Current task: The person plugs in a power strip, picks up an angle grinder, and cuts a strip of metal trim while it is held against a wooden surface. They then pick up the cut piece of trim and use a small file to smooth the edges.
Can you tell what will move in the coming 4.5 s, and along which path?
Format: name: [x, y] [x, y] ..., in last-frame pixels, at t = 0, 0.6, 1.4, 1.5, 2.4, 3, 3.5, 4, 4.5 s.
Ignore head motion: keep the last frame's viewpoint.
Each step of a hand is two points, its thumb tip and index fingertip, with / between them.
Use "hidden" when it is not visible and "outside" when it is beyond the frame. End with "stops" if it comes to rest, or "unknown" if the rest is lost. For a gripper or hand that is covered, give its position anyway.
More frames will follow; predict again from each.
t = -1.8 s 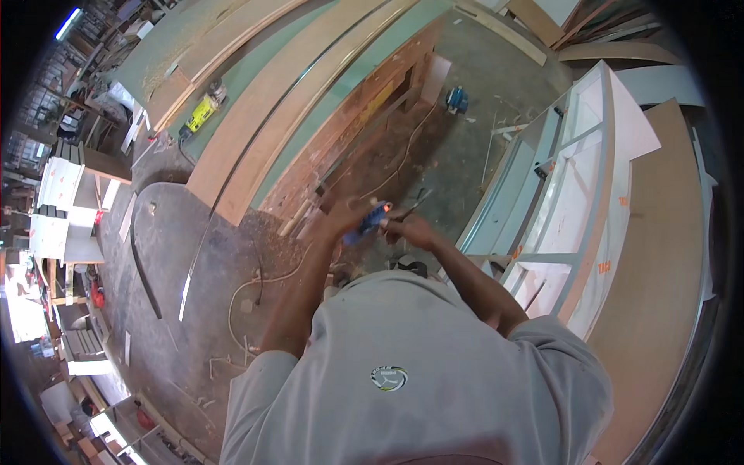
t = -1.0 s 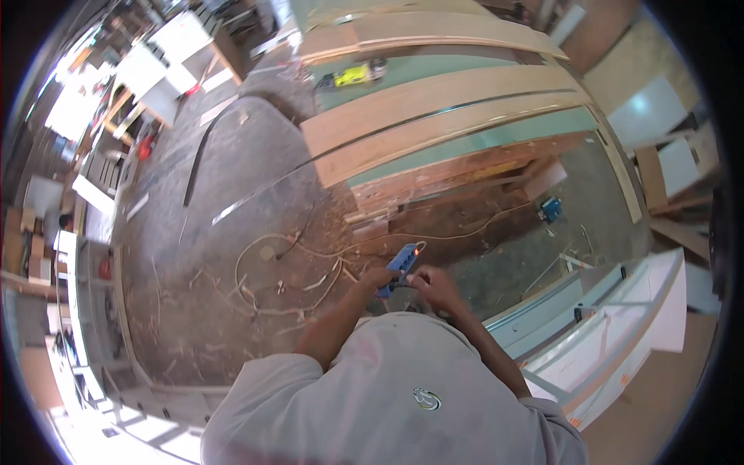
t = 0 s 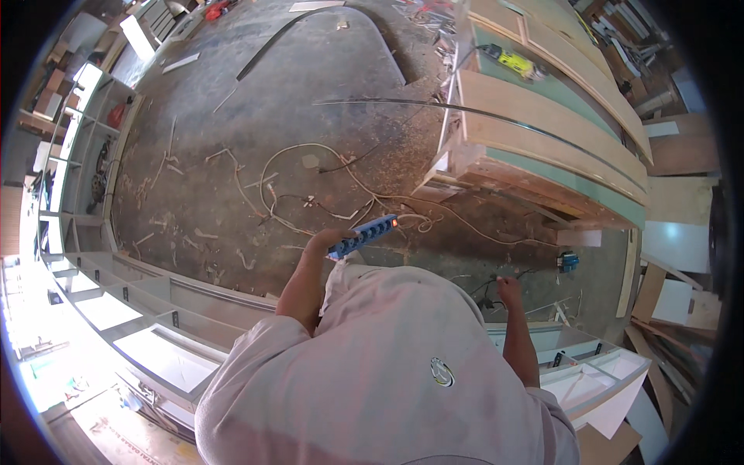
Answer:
blue power strip: [363, 236] [312, 255] [353, 259] [354, 258] [335, 234] [352, 187] [363, 179] [373, 179] [389, 184]
black power cord of the blue tool: [494, 280] [433, 232] hidden hidden [491, 264] stops
black grinder plug and cord: [323, 171] [323, 171] [323, 171] [323, 171] [337, 175] [364, 151] [321, 152] [345, 155] [374, 161]
left hand: [358, 234]/[352, 242] [276, 244]/[279, 249] [303, 252]/[310, 256] [307, 253]/[314, 257] [304, 210]/[314, 213] [323, 160]/[330, 166] [325, 154]/[337, 159] [347, 154]/[355, 161] [373, 155]/[378, 164]
right hand: [495, 280]/[499, 285] [411, 221]/[415, 219] [335, 178]/[337, 171] [333, 179]/[335, 173] [340, 183]/[343, 181] [360, 158]/[365, 161] [334, 162]/[345, 164] [350, 168]/[359, 169] [374, 174]/[380, 174]

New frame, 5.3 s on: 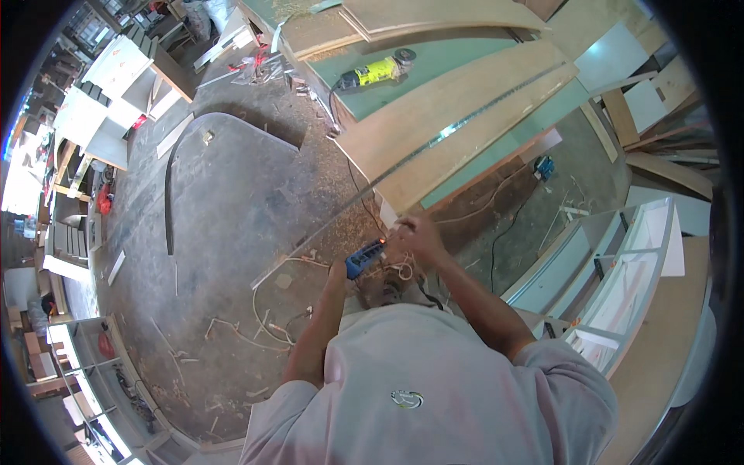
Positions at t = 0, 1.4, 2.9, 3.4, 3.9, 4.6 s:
blue power strip: [365, 257] [339, 244] stops
yellow-green angle grinder: [375, 72] [374, 73] [241, 292] [409, 198] [498, 168] [488, 162]
left hand: [350, 252]/[360, 257] [320, 270]/[327, 272] [274, 323]/[259, 319] [423, 241]/[414, 231] [494, 226]/[475, 223] [483, 216]/[467, 210]
right hand: [397, 229]/[398, 224] [374, 63]/[368, 70] [249, 331]/[240, 302] [410, 214]/[396, 207] [494, 168]/[483, 169] [486, 159]/[479, 160]

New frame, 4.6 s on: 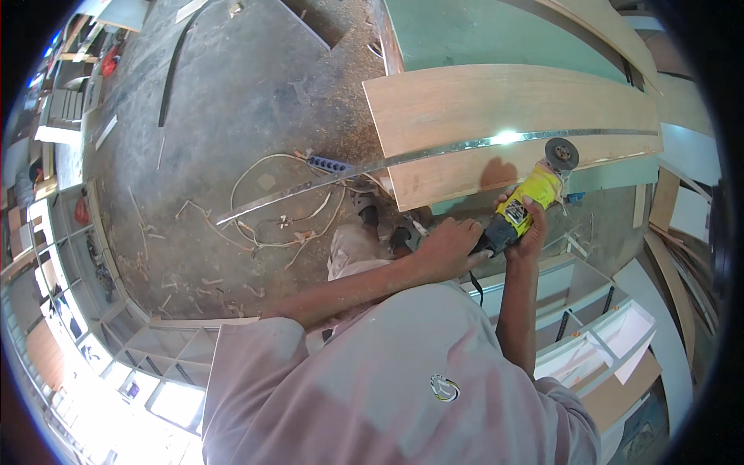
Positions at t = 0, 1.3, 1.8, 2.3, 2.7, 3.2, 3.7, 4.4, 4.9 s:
yellow-green angle grinder: [528, 200] [533, 204] [536, 201] [548, 217] [556, 221] [566, 256] [552, 260] [552, 257] [549, 255]
long shiny metal trim strip: [453, 146] [453, 146] [453, 146] [453, 146] [453, 146] [468, 138] [447, 142] [447, 130] [443, 131]
left hand: [486, 258]/[473, 237] [488, 258]/[480, 237] [490, 253]/[485, 228] [496, 264]/[493, 241] [498, 266]/[493, 243] [333, 162]/[327, 150] [329, 168]/[328, 172] [322, 156]/[329, 152] [318, 160]/[325, 149]
right hand: [528, 198]/[519, 189] [535, 205]/[527, 195] [536, 199]/[524, 191] [547, 215]/[537, 205] [555, 225]/[548, 212] [561, 261]/[556, 248] [548, 264]/[543, 250] [544, 263]/[540, 248] [542, 262]/[538, 246]

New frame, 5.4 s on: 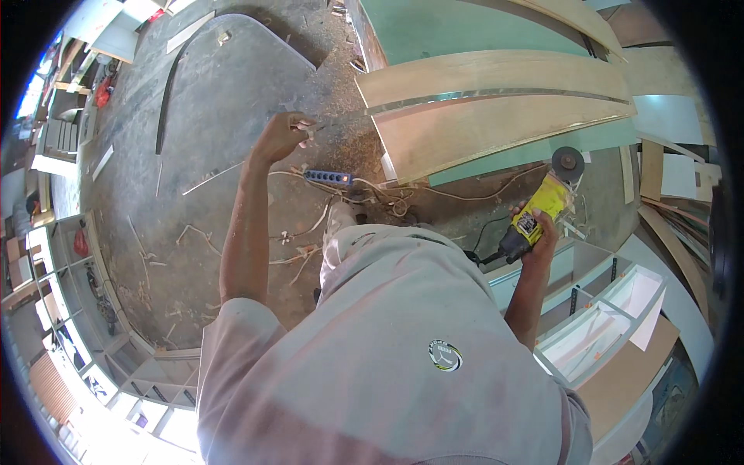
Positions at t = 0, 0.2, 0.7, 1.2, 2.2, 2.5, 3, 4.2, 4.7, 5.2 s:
yellow-green angle grinder: [543, 206] [542, 207] [542, 205] [546, 209] [516, 196] [483, 173] [438, 165] [425, 173] stops
long shiny metal trim strip: [424, 100] [417, 87] [412, 64] [430, 58] [436, 106] [427, 119] [403, 133] [441, 127] stops
left hand: [312, 130]/[315, 126] [302, 118]/[308, 111] [299, 88]/[308, 78] [332, 71]/[340, 61] [366, 124]/[363, 120] [345, 143]/[341, 137] [346, 153]/[341, 149] [352, 156]/[352, 153] stops
right hand: [537, 212]/[530, 201] [537, 212]/[530, 200] [537, 210]/[530, 199] [541, 211]/[533, 202] [511, 203]/[506, 195] [478, 179]/[470, 175] [428, 170]/[432, 156] [414, 182]/[424, 162] stops

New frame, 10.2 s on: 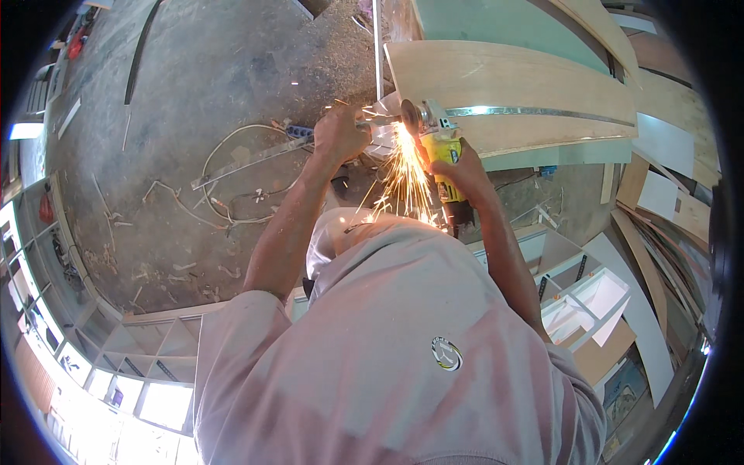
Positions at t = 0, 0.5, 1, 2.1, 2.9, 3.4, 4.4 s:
yellow-green angle grinder: [444, 157] [443, 157] [441, 154] [442, 157] [473, 144] [465, 128] [457, 118]
long shiny metal trim strip: [451, 112] [452, 110] [455, 108] [460, 108] [542, 110] stops
short piece of metal trim: hidden hidden hidden hidden [311, 138] [264, 126] [250, 131]
left hand: [374, 127]/[363, 124] [367, 129]/[359, 121] [369, 129]/[359, 121] [368, 130]/[361, 124] [351, 119]/[350, 130] [351, 75]/[339, 83] [352, 85]/[338, 80]
right hand: [432, 166]/[444, 145] [430, 166]/[443, 146] [429, 164]/[441, 144] [429, 169]/[443, 145] [465, 153]/[461, 134] [449, 145]/[465, 110] [440, 139]/[470, 108]

